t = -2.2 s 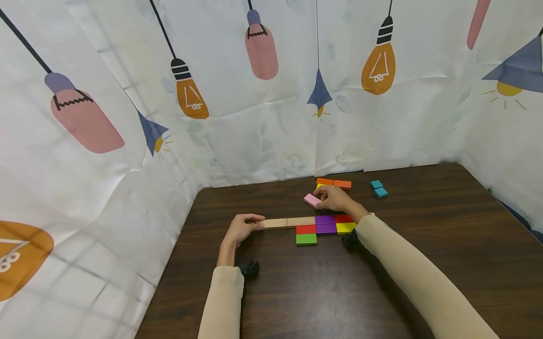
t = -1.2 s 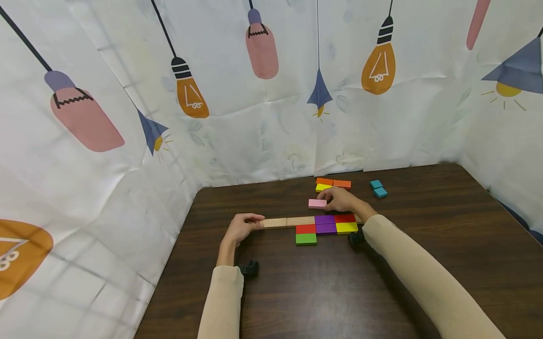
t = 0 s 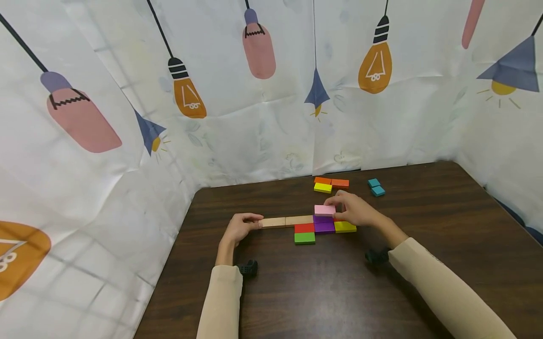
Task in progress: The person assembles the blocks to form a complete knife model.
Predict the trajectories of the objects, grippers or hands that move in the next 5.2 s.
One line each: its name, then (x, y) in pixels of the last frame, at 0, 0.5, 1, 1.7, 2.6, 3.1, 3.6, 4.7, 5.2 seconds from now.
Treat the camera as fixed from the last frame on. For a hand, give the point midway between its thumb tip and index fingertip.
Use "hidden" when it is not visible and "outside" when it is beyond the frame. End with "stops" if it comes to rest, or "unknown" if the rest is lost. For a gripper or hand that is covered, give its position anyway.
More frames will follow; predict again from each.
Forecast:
pink block: (325, 210) (330, 225) (332, 236) (330, 236) stops
right hand: (322, 214) (328, 228) (328, 240) (327, 240) (326, 241) (325, 240) (325, 240) (330, 221) (333, 193)

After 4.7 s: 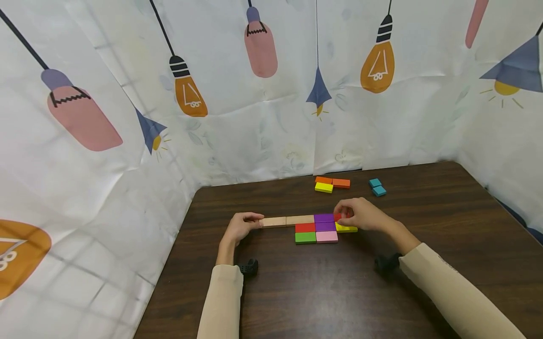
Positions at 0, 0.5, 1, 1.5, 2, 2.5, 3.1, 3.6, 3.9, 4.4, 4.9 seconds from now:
orange block: (341, 183) (341, 183) (341, 183) (341, 182) (342, 183) (350, 188) (357, 215) (357, 236) stops
right hand: (331, 221) (334, 193) (340, 185) (340, 184) (340, 185) (350, 189) (357, 217) (357, 238) stops

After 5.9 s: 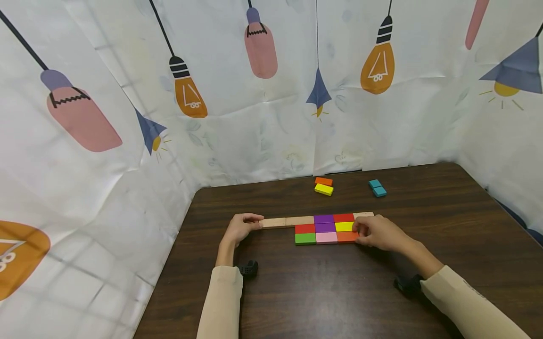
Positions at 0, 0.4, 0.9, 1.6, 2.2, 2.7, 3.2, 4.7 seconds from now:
right hand: (349, 239) (349, 239) (349, 237) (335, 197) (326, 191) (323, 192) (322, 191) (329, 198)

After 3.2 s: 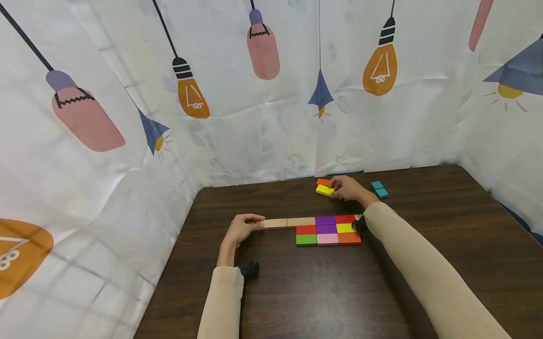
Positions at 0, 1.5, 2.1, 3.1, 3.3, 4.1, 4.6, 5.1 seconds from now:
yellow block: (325, 190) (332, 197) (341, 212) (329, 240) (326, 244) (316, 248) (314, 250) (313, 252)
right hand: (323, 192) (330, 199) (341, 216) (330, 244) (326, 247) (315, 250) (314, 252) (313, 255)

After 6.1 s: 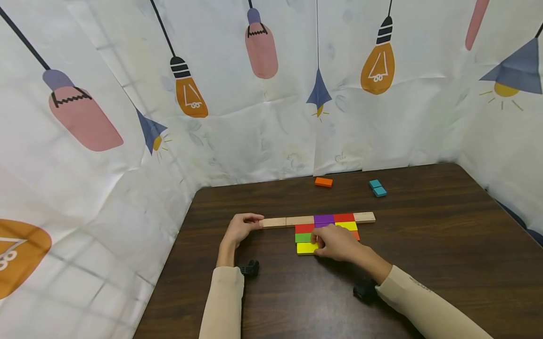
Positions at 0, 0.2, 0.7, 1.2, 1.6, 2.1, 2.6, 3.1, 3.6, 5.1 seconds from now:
bright orange block: (323, 182) (323, 182) (323, 182) (323, 182) (323, 182) (323, 182) (323, 182) (324, 182) (323, 182) (335, 189)
right hand: (306, 251) (306, 251) (305, 251) (305, 251) (311, 236) (330, 198) (328, 183) (322, 183) (321, 184) (333, 191)

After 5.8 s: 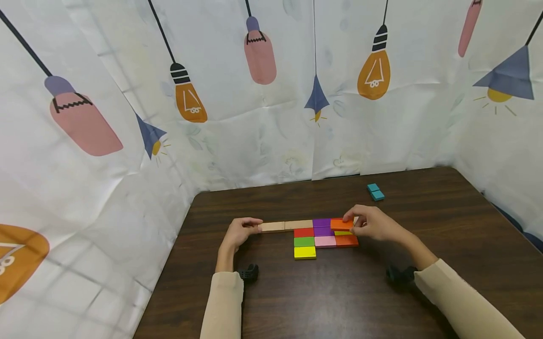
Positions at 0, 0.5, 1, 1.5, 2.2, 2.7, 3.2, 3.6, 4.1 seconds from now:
bright orange block: (342, 224) (336, 244) (332, 253) (330, 254) stops
right hand: (342, 228) (335, 248) (331, 256) (329, 258) (328, 258) (326, 256) stops

